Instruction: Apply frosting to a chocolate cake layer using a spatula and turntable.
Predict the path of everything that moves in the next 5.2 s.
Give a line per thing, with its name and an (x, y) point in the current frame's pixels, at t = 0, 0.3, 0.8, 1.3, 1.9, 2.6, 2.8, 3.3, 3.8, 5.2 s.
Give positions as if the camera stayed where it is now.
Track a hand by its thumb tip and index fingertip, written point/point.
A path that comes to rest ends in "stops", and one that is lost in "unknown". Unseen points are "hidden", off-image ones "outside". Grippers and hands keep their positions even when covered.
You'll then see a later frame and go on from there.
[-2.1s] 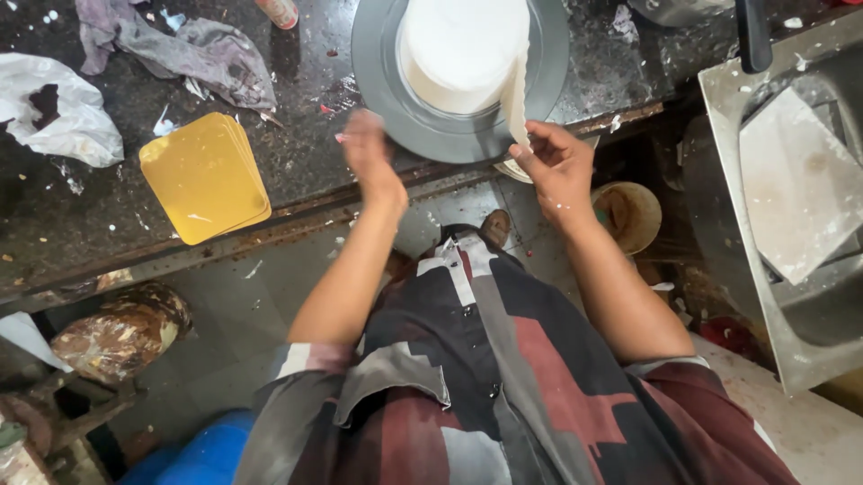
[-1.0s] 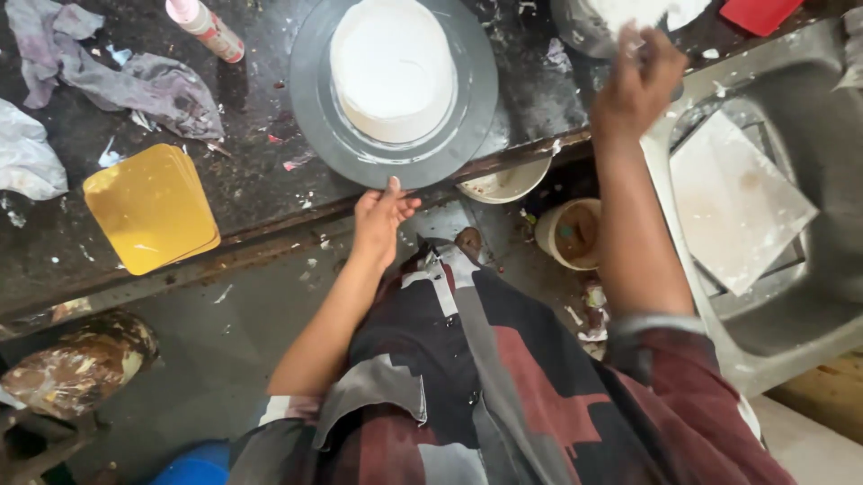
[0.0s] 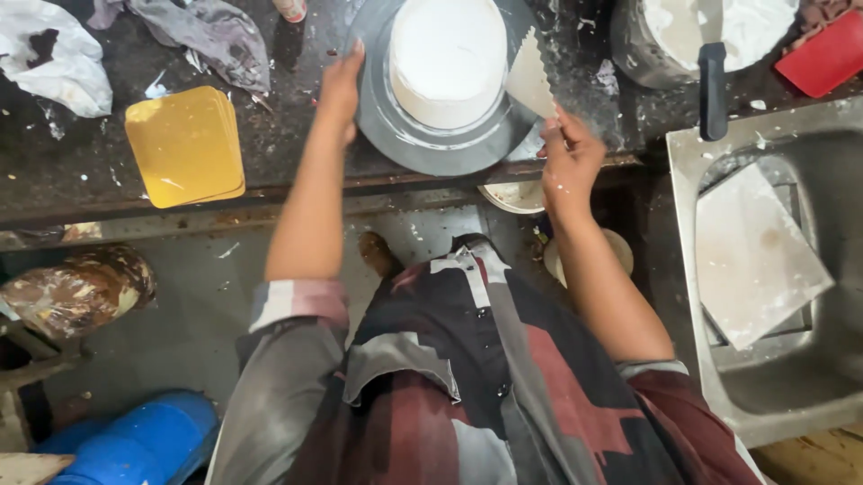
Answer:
white triangular serrated scraper: (530, 78) (507, 101) (502, 114) (496, 119) (491, 120) (485, 123) (479, 125) (483, 121) (482, 123) (647, 42)
left hand: (352, 46)/(345, 50) (425, 178)/(417, 177) (405, 160)/(412, 156) (443, 185)/(440, 181) (377, 128)/(379, 133) (376, 128)/(384, 130) (443, 191)/(448, 206) (394, 144)/(397, 154) (394, 145)/(404, 148) (436, 186)/(451, 182)
right hand: (550, 123)/(551, 101) (515, 153)/(518, 134) (509, 165)/(515, 145) (503, 172)/(506, 153) (487, 175)/(492, 150) (484, 180)/(488, 156) (479, 181)/(484, 156) (479, 181)/(484, 156) (479, 182)/(485, 155) (643, 96)/(640, 71)

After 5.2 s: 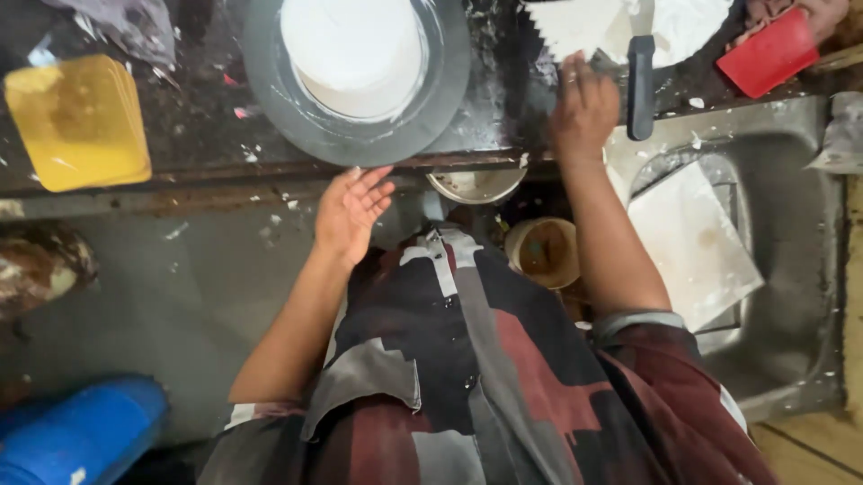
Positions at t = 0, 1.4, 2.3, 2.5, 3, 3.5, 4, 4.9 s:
white triangular serrated scraper: (566, 26) (502, 69) stops
long black-handled spatula: (642, 34) (615, 60) (613, 44) (577, 30) (717, 62) (554, 38) (583, 29) (573, 74)
left hand: (352, 174)/(372, 170) (582, 136)/(578, 152) (505, 169)/(483, 173) (521, 129)/(497, 155) (576, 164)/(535, 172) (459, 157)/(466, 173) (518, 144)/(501, 110) (534, 160)/(525, 175)
right hand: (574, 84)/(570, 57) (608, 126)/(617, 98) (712, 43)/(706, 33) (640, 80)/(638, 49) (650, 78)/(656, 83) (694, 36)/(707, 16) (579, 135)/(586, 75) (553, 163)/(564, 103)

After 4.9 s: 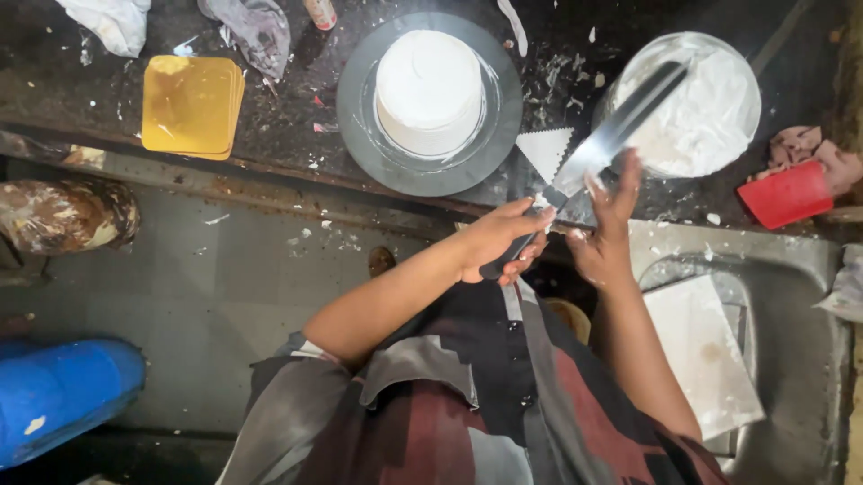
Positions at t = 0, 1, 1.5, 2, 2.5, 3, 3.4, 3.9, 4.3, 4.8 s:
grey cake turntable: (429, 105) (429, 105) (429, 102) (431, 106) (415, 89) (415, 89) (428, 104) (432, 107) (423, 94) (423, 94)
long black-handled spatula: (597, 148) (576, 125) (536, 124) (444, 106) (590, 215) (570, 117) (529, 86) (450, 98) (519, 110) (521, 115)
left hand: (551, 212)/(541, 226) (514, 214)/(516, 214) (375, 159)/(383, 158) (381, 173)/(381, 171) (471, 229)/(470, 207) (483, 192)/(477, 203) (371, 163)/(377, 170) (363, 148)/(370, 154) (444, 194)/(448, 194) (456, 185)/(444, 197)
right hand: (567, 220)/(587, 173) (561, 167)/(564, 137) (538, 198)/(545, 180) (463, 162)/(467, 146) (574, 160)/(577, 157) (537, 163)/(547, 142) (535, 153)/(541, 138) (471, 165)/(476, 155) (489, 158)/(485, 152) (590, 177)/(610, 158)

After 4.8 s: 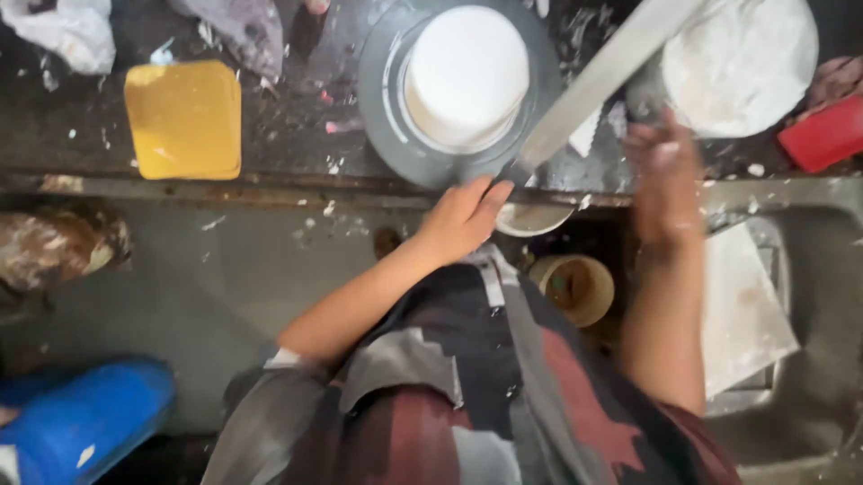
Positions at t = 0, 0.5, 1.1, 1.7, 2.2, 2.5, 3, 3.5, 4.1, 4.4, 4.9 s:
long black-handled spatula: (577, 105) (568, 67) (513, 98) (574, 111) (577, 81) (538, 80) (510, 92) (574, 100) (579, 74) (529, 77) (511, 104)
left hand: (513, 190)/(496, 203) (384, 147)/(358, 117) (458, 191)/(443, 163) (491, 195)/(477, 194) (384, 140)/(367, 128) (404, 165)/(383, 143) (479, 208)/(476, 188) (484, 204)/(465, 198) (397, 154)/(398, 151) (411, 169)/(400, 158) (483, 219)/(493, 184)
right hand: (639, 152)/(656, 128) (581, 137)/(593, 130) (500, 139)/(490, 124) (659, 155)/(669, 122) (588, 156)/(596, 148) (558, 148)/(564, 142) (508, 137)/(502, 126) (695, 143)/(689, 122) (581, 144)/(593, 138) (548, 147)/(560, 145) (510, 127)/(498, 120)

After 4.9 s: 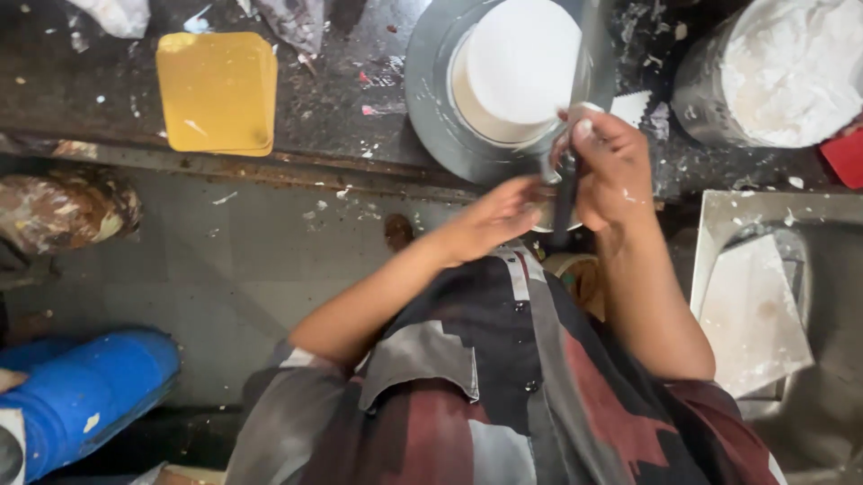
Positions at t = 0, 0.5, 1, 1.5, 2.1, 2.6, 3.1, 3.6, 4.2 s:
long black-handled spatula: (580, 101) (630, 130) (397, 102) (635, 27) (619, 70) (544, 76) (749, 200) (680, 89) (645, 73)
left hand: (534, 218)/(545, 182) (532, 223)/(514, 213) (440, 227)/(407, 196) (460, 152)/(447, 138) (473, 168)/(466, 158) (454, 155)/(447, 147) (622, 243)/(605, 207) (578, 177)/(560, 194) (443, 138)/(440, 141)
right hand: (576, 125)/(563, 117) (794, 129)/(797, 113) (403, 198)/(397, 140) (645, 122)/(668, 97) (624, 152)/(637, 139) (575, 147)/(583, 130) (691, 130)/(690, 134) (626, 161)/(653, 112) (640, 158)/(650, 148)

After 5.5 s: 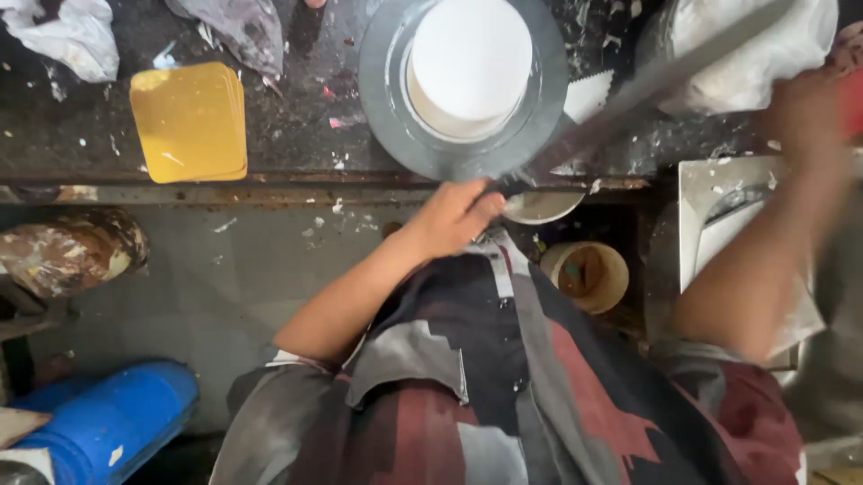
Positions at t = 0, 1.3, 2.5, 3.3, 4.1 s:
long black-handled spatula: (627, 105) (533, 78) (561, 73) (559, 78) (544, 106)
left hand: (498, 201)/(487, 204) (427, 170)/(413, 162) (503, 172)/(503, 193) (411, 164)/(391, 142) (518, 206)/(516, 237)
right hand: (736, 128)/(732, 108) (546, 146)/(554, 137) (642, 125)/(639, 103) (582, 145)/(589, 137) (537, 142)/(537, 147)

